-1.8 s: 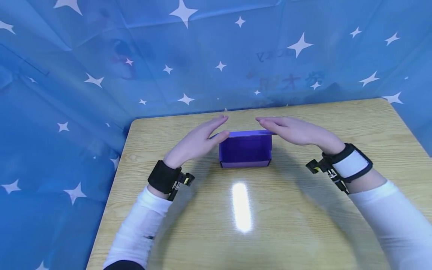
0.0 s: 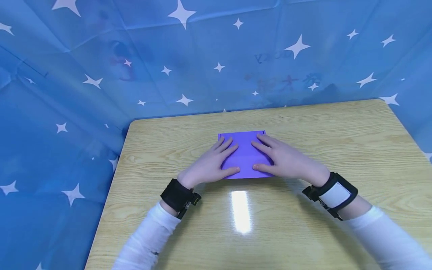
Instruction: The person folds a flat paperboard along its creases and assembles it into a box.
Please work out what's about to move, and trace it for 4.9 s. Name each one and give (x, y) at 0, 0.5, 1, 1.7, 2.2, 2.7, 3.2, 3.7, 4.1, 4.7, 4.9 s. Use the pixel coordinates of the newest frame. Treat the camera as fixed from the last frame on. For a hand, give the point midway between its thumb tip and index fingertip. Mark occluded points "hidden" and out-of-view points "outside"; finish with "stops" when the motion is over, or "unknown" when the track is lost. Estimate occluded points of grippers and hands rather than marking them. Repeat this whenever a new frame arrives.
right hand: (251, 154) (252, 158) (251, 158) (249, 152) (250, 153) (253, 153) (254, 151) (257, 162) (260, 161) (263, 157) (263, 156)

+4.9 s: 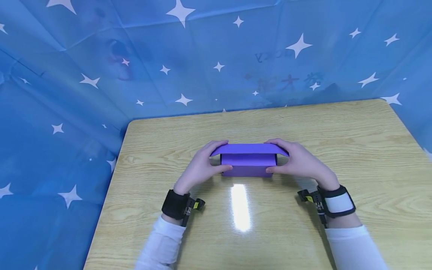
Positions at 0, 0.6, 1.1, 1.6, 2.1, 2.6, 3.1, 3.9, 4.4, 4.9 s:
left hand: (230, 154) (229, 155) (218, 150) (215, 151) (215, 148) (216, 147) (217, 147) stops
right hand: (263, 157) (264, 157) (274, 153) (281, 152) (280, 149) (277, 148) (276, 150) (274, 152) (272, 146) (272, 145)

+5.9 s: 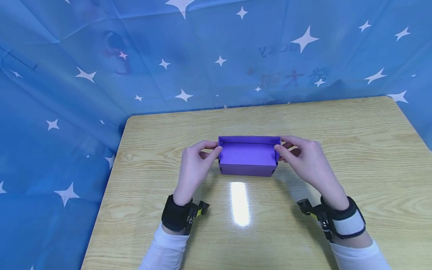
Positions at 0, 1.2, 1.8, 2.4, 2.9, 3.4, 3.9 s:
left hand: (220, 148) (226, 151) (228, 158) stops
right hand: (275, 144) (272, 147) (272, 147) (261, 151) (259, 157) stops

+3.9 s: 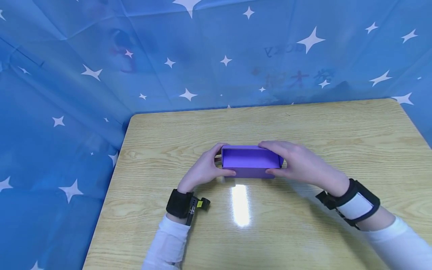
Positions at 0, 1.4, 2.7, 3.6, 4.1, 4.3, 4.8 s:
left hand: (233, 159) (236, 157) (235, 158) (234, 160) (230, 149) (221, 140) (230, 147)
right hand: (262, 159) (262, 161) (260, 162) (263, 164) (262, 163) (270, 151) (267, 148)

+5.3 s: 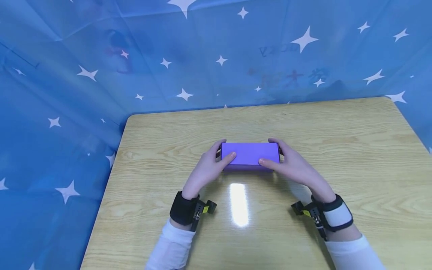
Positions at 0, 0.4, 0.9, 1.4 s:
left hand: (230, 146) (232, 147) (233, 152) (234, 154)

